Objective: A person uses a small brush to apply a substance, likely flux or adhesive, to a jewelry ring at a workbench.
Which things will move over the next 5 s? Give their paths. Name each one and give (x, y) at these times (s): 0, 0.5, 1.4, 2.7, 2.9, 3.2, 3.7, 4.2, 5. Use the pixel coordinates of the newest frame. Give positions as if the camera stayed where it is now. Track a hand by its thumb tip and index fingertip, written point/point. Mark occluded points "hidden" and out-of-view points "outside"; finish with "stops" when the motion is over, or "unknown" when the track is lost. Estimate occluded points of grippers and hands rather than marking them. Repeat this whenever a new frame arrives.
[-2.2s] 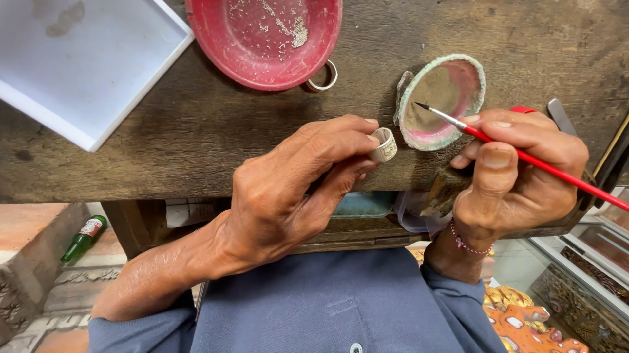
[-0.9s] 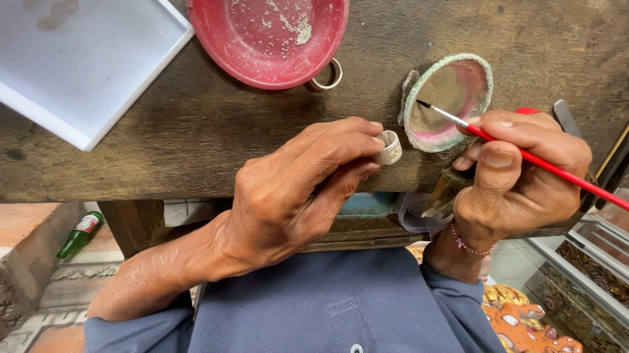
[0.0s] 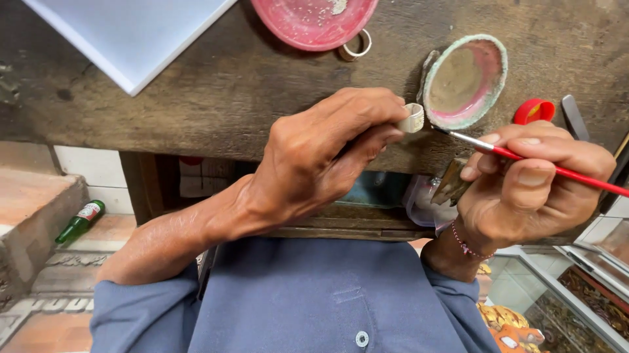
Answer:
small red-handled brush: (541, 165) (534, 168) (528, 165) (552, 153) (546, 147) (540, 145) (537, 146) (550, 156) (525, 185)
right hand: (541, 158)/(527, 147) (520, 158)/(512, 145) (510, 155)/(508, 142) (526, 130)/(525, 121) (521, 123)/(520, 116) (516, 121)/(515, 115) (510, 119)/(512, 115) (540, 144)/(530, 137) (499, 164)/(503, 157)

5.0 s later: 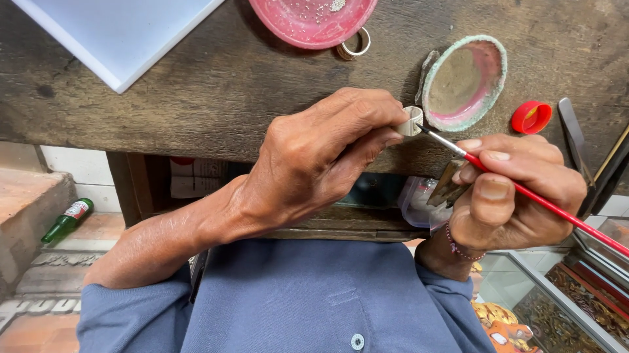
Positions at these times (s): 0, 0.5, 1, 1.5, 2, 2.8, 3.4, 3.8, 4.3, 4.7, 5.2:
small red-handled brush: (524, 190) (524, 189) (522, 187) (522, 186) (521, 185) (521, 184) (520, 185) (537, 174) (530, 169) stops
right hand: (498, 169)/(502, 161) (500, 167)/(501, 160) (499, 166)/(502, 160) (500, 166)/(501, 159) (502, 165)/(502, 160) (499, 164)/(501, 161) (500, 165)/(501, 161) (533, 169)/(523, 152) (518, 161)/(509, 148) stops

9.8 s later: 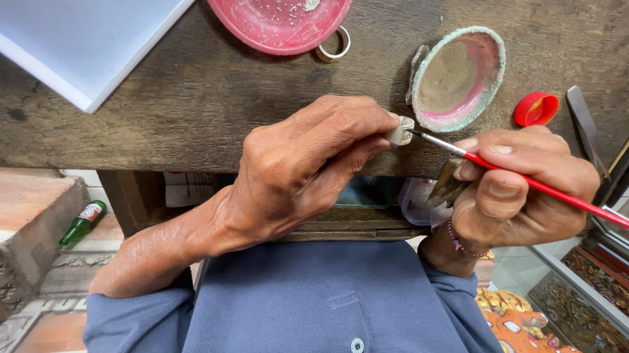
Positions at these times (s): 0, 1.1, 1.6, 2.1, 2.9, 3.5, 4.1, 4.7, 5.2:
wide patterned silver ring: (401, 130) (401, 129) (402, 130) (403, 129) (401, 130) (403, 128) (402, 125) (400, 115) (400, 117)
small red-handled brush: (522, 177) (521, 176) (523, 179) (522, 179) (521, 179) (536, 179) (550, 165) (531, 146) (530, 144)
right hand: (508, 171)/(502, 153) (510, 166)/(503, 151) (512, 173)/(502, 153) (511, 171)/(501, 155) (508, 172)/(503, 154) (530, 172)/(524, 156) (525, 142)/(531, 129) (510, 126)/(511, 120) (505, 126)/(509, 117)

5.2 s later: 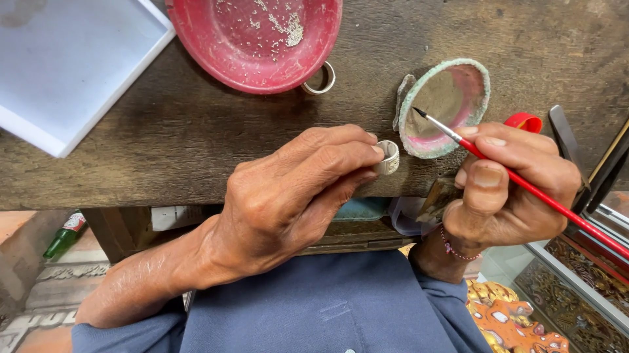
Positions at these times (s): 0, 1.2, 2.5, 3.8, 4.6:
wide patterned silver ring: (387, 157) (386, 175) stops
small red-handled brush: (515, 177) (510, 234) (509, 232) stops
left hand: (368, 176)/(376, 156) (364, 182)/(372, 184) (366, 183)/(376, 177) stops
right hand: (491, 160)/(495, 148) (489, 219)/(490, 198) (486, 217)/(485, 197) (487, 215)/(485, 196) (483, 217)/(483, 198)

